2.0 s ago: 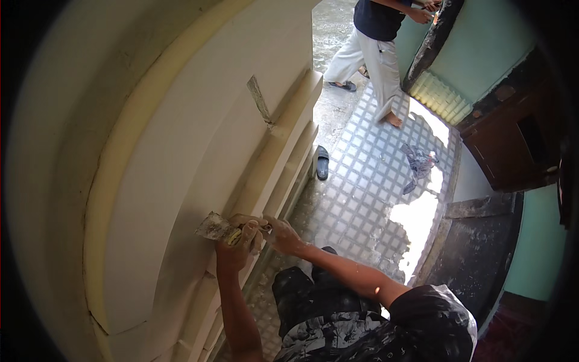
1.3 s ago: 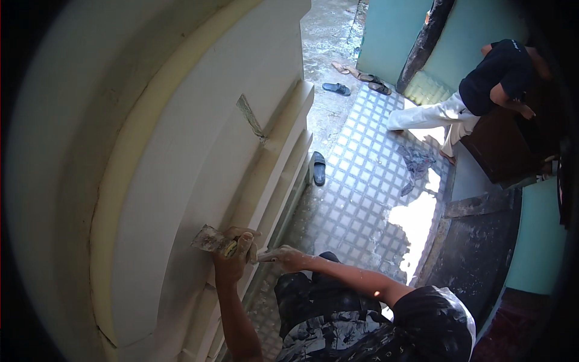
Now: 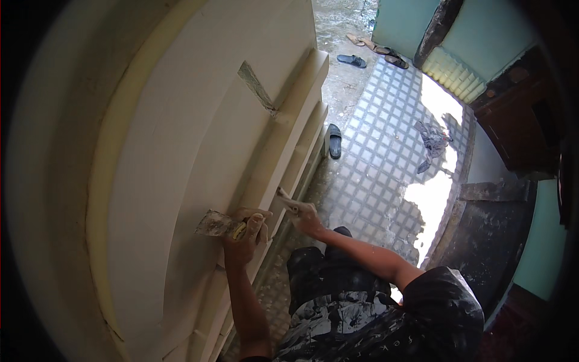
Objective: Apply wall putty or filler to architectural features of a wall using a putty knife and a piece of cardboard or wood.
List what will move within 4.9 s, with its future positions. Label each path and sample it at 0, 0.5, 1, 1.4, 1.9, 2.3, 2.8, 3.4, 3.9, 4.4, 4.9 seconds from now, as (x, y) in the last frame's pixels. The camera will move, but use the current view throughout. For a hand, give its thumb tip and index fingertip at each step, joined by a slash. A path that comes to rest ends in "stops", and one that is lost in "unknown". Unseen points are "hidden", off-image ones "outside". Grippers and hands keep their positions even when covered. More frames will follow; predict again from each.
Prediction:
putty knife with yellow-black handle: (226, 228) (225, 227) (234, 228) (238, 222) (247, 229) (263, 272) (244, 335) (241, 349) outside outside outside
folded piece of sandpaper: (287, 202) (281, 228) (304, 139) (328, 96) (311, 232) (350, 222) (258, 224) (298, 309) (332, 338) (327, 334) (290, 317)
left hand: (257, 213)/(262, 217) (255, 215)/(262, 218) (259, 215)/(265, 217) (264, 210)/(271, 213) (267, 215)/(271, 220) (281, 290)/(268, 258) (254, 344)/(250, 331) (242, 352)/(240, 345) outside outside outside
right hand: (290, 213)/(283, 198) (283, 227)/(275, 217) (300, 140)/(301, 127) (327, 100)/(330, 86) (315, 239)/(309, 229) (351, 230)/(350, 223) (262, 231)/(264, 220) (299, 314)/(297, 309) (325, 342)/(325, 337) (320, 340)/(324, 337) (292, 320)/(291, 310)

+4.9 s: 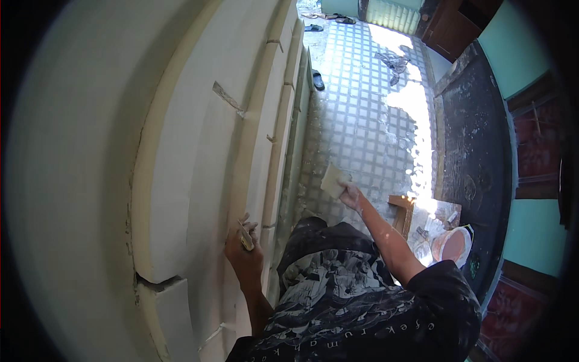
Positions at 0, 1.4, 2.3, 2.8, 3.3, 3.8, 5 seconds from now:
putty knife with yellow-black handle: (245, 235) (253, 200) (233, 188) (236, 190) (236, 193) (236, 192) (245, 194)
folded piece of sandpaper: (335, 181) (273, 141) (273, 129) (277, 123) (276, 116) (281, 115) (281, 108)
left hand: (250, 233)/(251, 226) (263, 194)/(266, 187) (250, 177)/(252, 175) (252, 178)/(252, 176) (251, 180)/(250, 179) (250, 179)/(248, 175) (255, 183)/(255, 182)
right hand: (337, 180)/(333, 175) (268, 143)/(267, 133) (275, 133)/(271, 120) (278, 131)/(273, 116) (276, 120)/(270, 111) (280, 122)/(274, 113) (282, 113)/(279, 107)

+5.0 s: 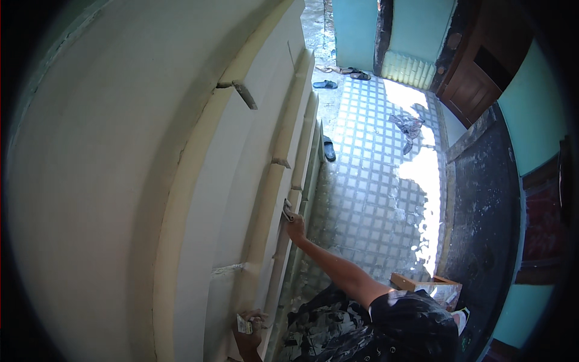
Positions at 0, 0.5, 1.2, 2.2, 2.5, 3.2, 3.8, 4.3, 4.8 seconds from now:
putty knife with yellow-black handle: (246, 325) (236, 339) (243, 334) (254, 242) (252, 245) (243, 250) (254, 252) (252, 257) (253, 260)
folded piece of sandpaper: (287, 211) (284, 218) (281, 207) (289, 186) (288, 182) (290, 169) (288, 162) (293, 156) (296, 158)
left hand: (256, 318)/(256, 312) (250, 331)/(252, 326) (256, 319)/(253, 317) (273, 229)/(273, 228) (271, 234)/(269, 232) (265, 237)/(262, 236) (267, 234)/(269, 236) (260, 240)/(266, 241) (261, 248)/(264, 246)
right hand: (287, 216)/(285, 209) (284, 225)/(279, 215) (283, 219)/(280, 208) (291, 197)/(287, 181) (290, 193)/(283, 178) (290, 178)/(286, 163) (292, 170)/(285, 157) (295, 161)/(289, 152) (298, 163)/(292, 154)

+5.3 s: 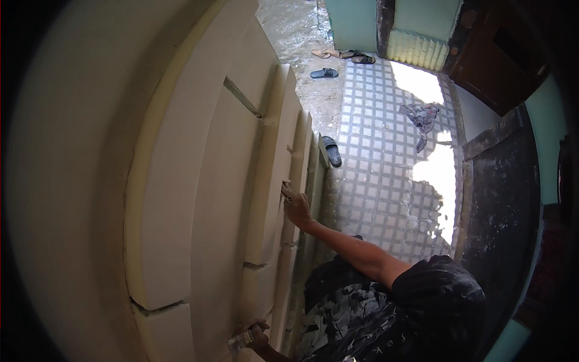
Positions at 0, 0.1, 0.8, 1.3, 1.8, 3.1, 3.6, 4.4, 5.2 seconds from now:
putty knife with yellow-black handle: (244, 338) (244, 341) (239, 342) (240, 339) (238, 335) (249, 336) (244, 323) (325, 298) (303, 285)
folded piece of sandpaper: (286, 191) (285, 195) (288, 166) (293, 160) (288, 160) (296, 167) (296, 165) (307, 279) (319, 282)
left hand: (252, 325)/(253, 322) (252, 325)/(253, 322) (251, 327)/(249, 325) (249, 325)/(250, 320) (247, 320)/(249, 318) (254, 322)/(257, 318) (254, 313)/(255, 308) (323, 303)/(313, 292) (317, 290)/(305, 281)
right hand: (290, 203)/(283, 191) (284, 196)/(275, 183) (284, 170)/(277, 161) (291, 163)/(289, 152) (289, 169)/(284, 158) (291, 184)/(290, 172) (297, 182)/(289, 161) (326, 278)/(312, 264) (327, 311)/(324, 294)

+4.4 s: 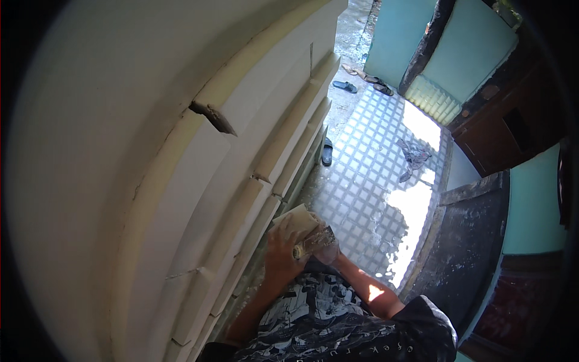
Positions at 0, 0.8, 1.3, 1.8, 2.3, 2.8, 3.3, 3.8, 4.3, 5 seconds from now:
putty knife with yellow-black handle: (310, 244) (294, 225) (304, 254) (317, 182) (291, 172) (293, 154) (299, 151) (326, 143) (335, 142) (355, 97)
folded piece of sandpaper: (297, 222) (308, 227) (291, 223) (243, 248) (248, 247) (249, 247) (246, 249) stops
left hand: (306, 251)/(301, 234) (306, 231)/(296, 221) (292, 226)/(285, 218) (246, 250)/(242, 240) (251, 253)/(248, 241) (250, 253)/(247, 238) (249, 256)/(245, 239) (249, 254)/(244, 238) (247, 253)/(243, 238) (245, 256)/(240, 242)
right hand: (315, 225)/(303, 213) (302, 266)/(308, 243) (312, 269)/(316, 249) (330, 202)/(327, 184) (304, 187)/(299, 171) (299, 156)/(308, 136) (301, 148)/(311, 126) (338, 135)/(348, 125) (349, 142)/(355, 133) (366, 98)/(370, 93)

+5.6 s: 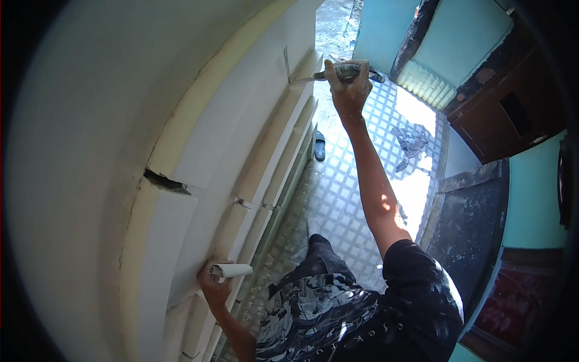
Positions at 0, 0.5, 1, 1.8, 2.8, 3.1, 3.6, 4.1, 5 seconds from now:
putty knife with yellow-black handle: (326, 75) (313, 56) (301, 60) (310, 72) (303, 55) (300, 68) (322, 48) (285, 204) (259, 265)
folded piece of sandpaper: (231, 271) (231, 271) (233, 272) (235, 272) (233, 266) (234, 264) (236, 263) (281, 258) (286, 279)
left hand: (232, 273)/(225, 264) (233, 272)/(225, 265) (233, 274)/(225, 266) (236, 275)/(228, 264) (239, 271)/(230, 262) (239, 269)/(231, 259) (239, 265)/(224, 250) (278, 254)/(275, 248) (285, 281)/(281, 270)
right hand: (325, 65)/(343, 66) (313, 35)/(331, 40) (297, 46)/(310, 51) (307, 58)/(319, 66) (303, 42)/(315, 44) (300, 55)/(312, 56) (313, 40)/(330, 45) (304, 198)/(308, 193) (298, 273)/(287, 272)

